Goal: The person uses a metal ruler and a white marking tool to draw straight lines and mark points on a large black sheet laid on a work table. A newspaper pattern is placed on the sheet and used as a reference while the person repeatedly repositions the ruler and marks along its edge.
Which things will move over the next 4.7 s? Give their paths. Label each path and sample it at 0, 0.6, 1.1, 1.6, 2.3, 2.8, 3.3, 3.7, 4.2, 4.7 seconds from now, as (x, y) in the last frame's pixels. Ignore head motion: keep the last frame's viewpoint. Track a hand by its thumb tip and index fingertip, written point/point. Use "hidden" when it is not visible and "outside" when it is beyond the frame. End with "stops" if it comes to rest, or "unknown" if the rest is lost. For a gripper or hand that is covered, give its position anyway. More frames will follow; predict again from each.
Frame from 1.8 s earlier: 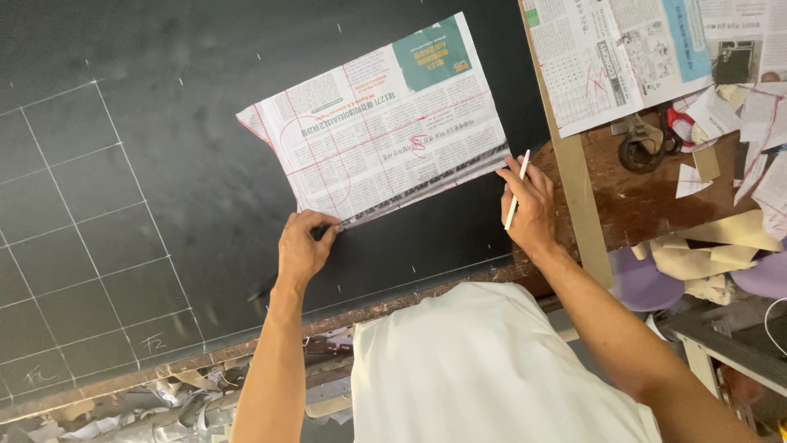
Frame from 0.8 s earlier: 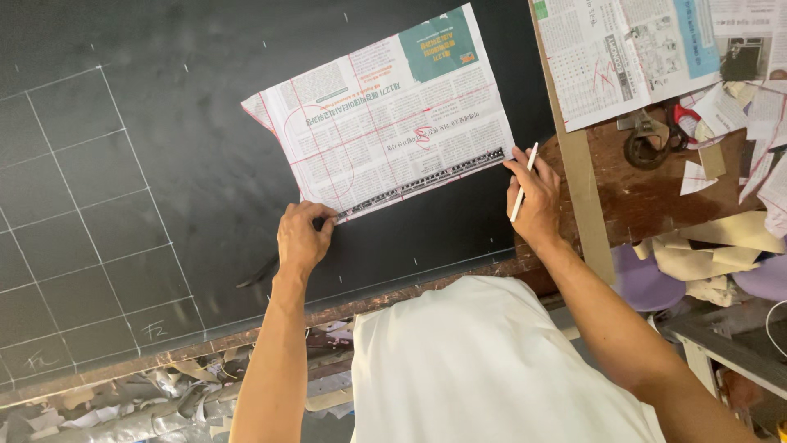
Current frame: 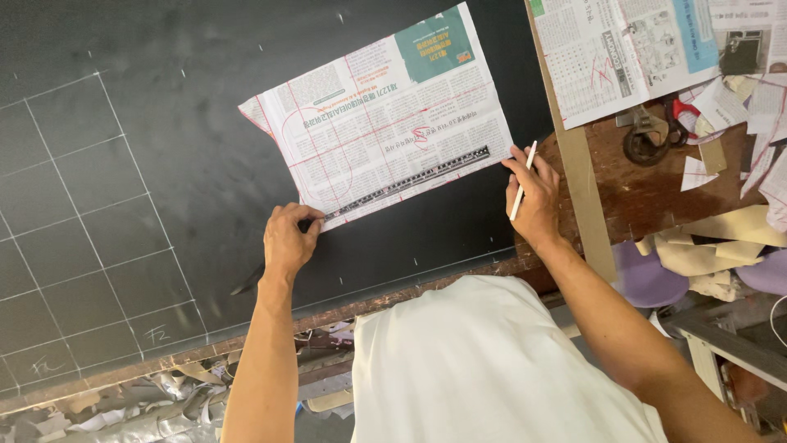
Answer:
flexible metal ruler: (381, 194) (371, 196) (362, 204) (358, 207) (357, 208) (357, 209) (357, 208) (371, 206) (403, 191) (406, 189)
white marking pencil: (523, 181) (523, 181) (523, 181) (524, 181) (524, 180) (524, 180) (523, 180) (524, 181) (542, 165) (544, 164)
left hand: (320, 222)/(320, 215) (310, 224)/(309, 217) (300, 234)/(300, 227) (295, 235)/(295, 228) (293, 237)/(293, 231) (292, 236)/(293, 232) (293, 236)/(293, 231) (306, 234)/(306, 227) (337, 219)/(338, 215) (342, 218)/(343, 213)

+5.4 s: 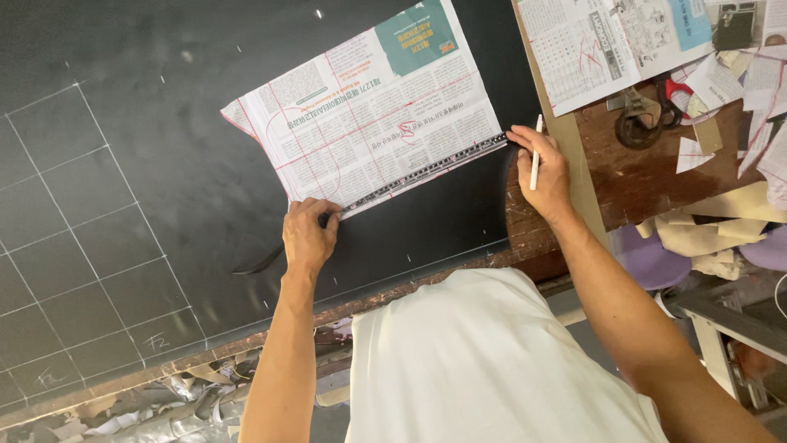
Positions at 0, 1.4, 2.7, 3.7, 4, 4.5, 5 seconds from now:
flexible metal ruler: (397, 183) (426, 172) (428, 174) (436, 167) stops
white marking pencil: (536, 153) (479, 188) (489, 177) (568, 198) (558, 166) (528, 159) (555, 150)
left hand: (337, 215)/(337, 210) (362, 205)/(363, 201) (411, 182)/(404, 181) (428, 170)/(418, 172) stops
right hand: (524, 154)/(515, 129) (472, 192)/(459, 166) (489, 186)/(469, 158) (553, 200)/(539, 186) (538, 168)/(528, 152) (514, 163)/(498, 152) (536, 153)/(521, 143)

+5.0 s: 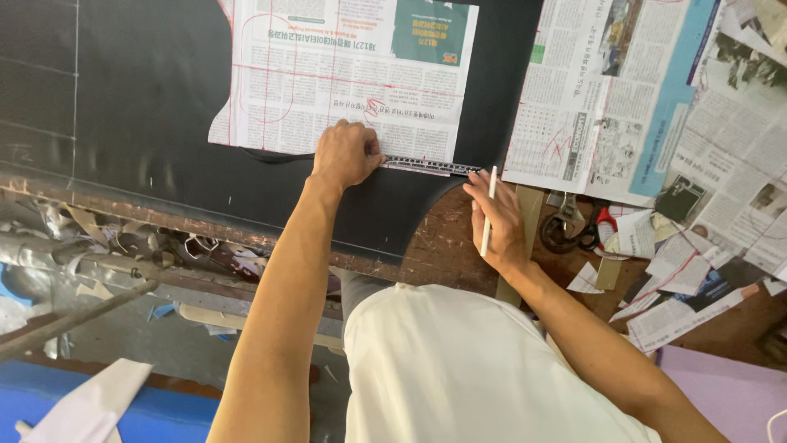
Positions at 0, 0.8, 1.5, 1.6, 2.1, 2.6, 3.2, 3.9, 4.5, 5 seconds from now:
flexible metal ruler: (390, 160) (392, 158) (367, 215) (364, 230) (377, 223) (381, 229) (386, 220) (386, 217) (406, 111) (416, 111)
white marking pencil: (489, 210) (481, 222) (471, 199) (459, 199) (441, 164) (458, 109) (414, 215) (463, 114) (524, 112) (523, 106)
newspaper pattern with green advert: (348, 70) (348, 70) (348, 70) (348, 70) (356, 88) (358, 62) (365, 70) (353, 49) stops
left hand: (380, 160)/(370, 156) (386, 157)/(377, 155) (355, 239)/(348, 244) (352, 256)/(346, 262) (370, 253)/(365, 260) (368, 262)/(365, 260) (372, 252)/(371, 248) (368, 253)/(366, 251) (381, 115)/(383, 111) (389, 116)/(393, 112)
right hand: (474, 204)/(467, 187) (468, 218)/(456, 201) (456, 200)/(448, 182) (442, 202)/(433, 184) (423, 169)/(417, 152) (445, 108)/(437, 102) (406, 218)/(387, 209) (445, 119)/(436, 99) (508, 108)/(504, 85) (504, 105)/(501, 86)

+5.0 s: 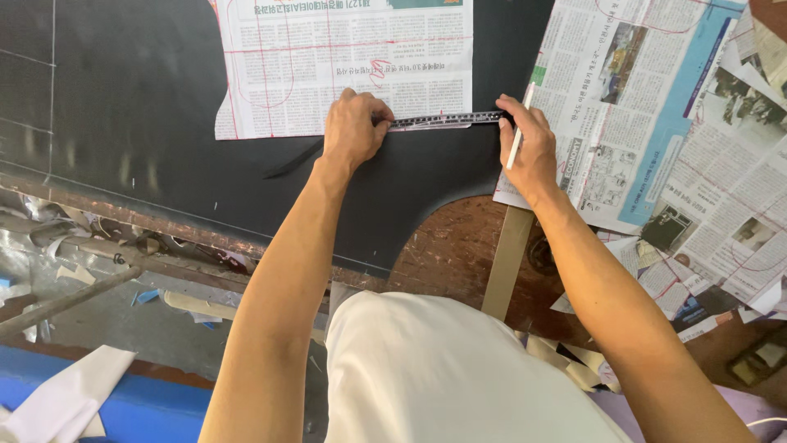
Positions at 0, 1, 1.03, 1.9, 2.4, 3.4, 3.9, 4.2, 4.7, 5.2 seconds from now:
flexible metal ruler: (412, 122) (408, 120) (408, 119) (379, 204) (369, 228) (374, 225) stops
white marking pencil: (520, 126) (516, 132) (516, 131) (491, 171) (427, 199) (445, 167) (437, 169) stops
left hand: (384, 124)/(388, 120) (383, 120)/(387, 118) (383, 120)/(387, 118) (357, 230)/(352, 228) (359, 263)/(356, 263) (363, 262)/(361, 260) stops
right hand: (501, 122)/(499, 103) (498, 131)/(493, 114) (498, 131)/(493, 114) (471, 167)/(465, 150) (406, 195)/(399, 175) (417, 171)/(417, 166) (410, 177)/(407, 168) stops

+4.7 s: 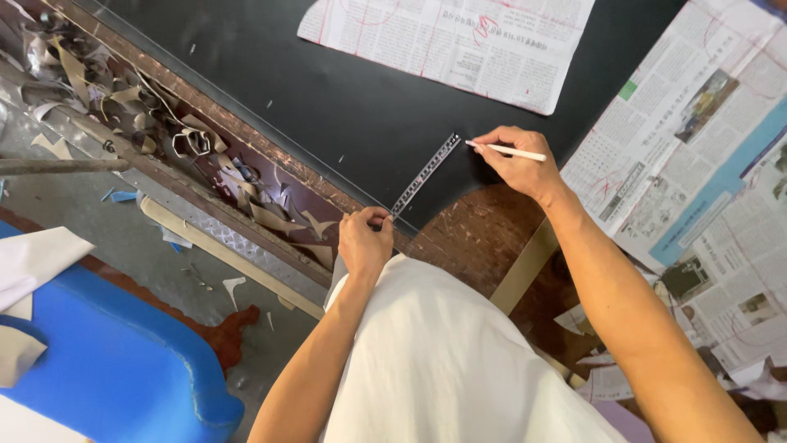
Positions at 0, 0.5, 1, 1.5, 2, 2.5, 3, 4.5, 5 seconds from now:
flexible metal ruler: (416, 186) (415, 187) (415, 188) (191, 48) outside outside outside outside (164, 7)
white marking pencil: (507, 150) (504, 147) (516, 155) (441, 116) (347, 22) outside outside outside outside
left hand: (390, 220)/(389, 217) (390, 219)/(389, 216) (388, 220)/(385, 217) (167, 87)/(165, 79) (128, 35)/(125, 32) (134, 37)/(132, 37) (132, 36)/(131, 36) (130, 35)/(129, 34) (137, 41)/(135, 42)
right hand: (476, 148)/(474, 143) (476, 147)/(475, 143) (487, 148)/(485, 142) (410, 106)/(411, 97) (321, 19)/(320, 8) outside outside outside outside

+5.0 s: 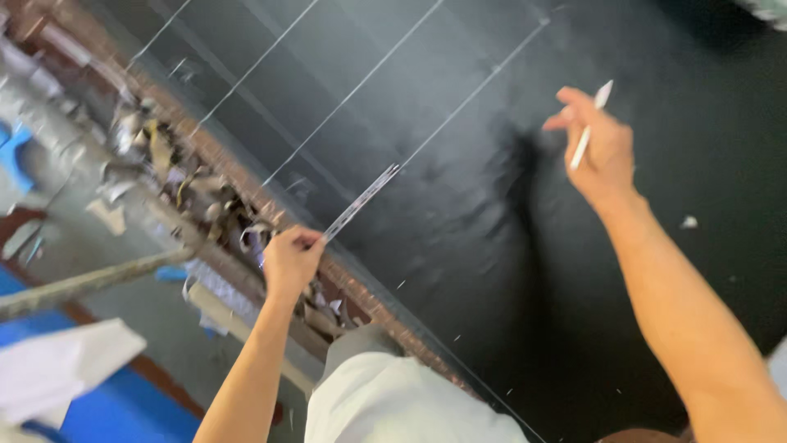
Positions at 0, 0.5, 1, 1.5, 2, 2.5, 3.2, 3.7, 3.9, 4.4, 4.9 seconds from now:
flexible metal ruler: (352, 210) (344, 222) (365, 171) (495, 280) (488, 279) (482, 277) (464, 270) (417, 204) (405, 142) stops
white marking pencil: (590, 126) (717, 10) (580, 264) (622, 326) (591, 303) (591, 298) (592, 296) (605, 297) (602, 293) (640, 298) (647, 300)
newspaper pattern with green advert: hidden outside (550, 169) (532, 213) (540, 215) stops
left hand: (323, 238)/(319, 236) (316, 250)/(311, 246) (346, 209)/(338, 205) (471, 272)/(471, 271) (458, 271)/(457, 270) (464, 270)/(466, 268) (419, 256)/(420, 251) (387, 228)/(384, 223) (371, 180)/(367, 180) stops
right hand: (569, 116)/(563, 100) (694, 20)/(691, 25) (567, 255)/(568, 236) (603, 311)/(603, 296) (562, 297)/(564, 286) (560, 298)/(559, 285) (560, 295)/(561, 285) (574, 289)/(576, 277) (570, 288)/(573, 276) (597, 283)/(623, 274) (593, 283)/(632, 278)

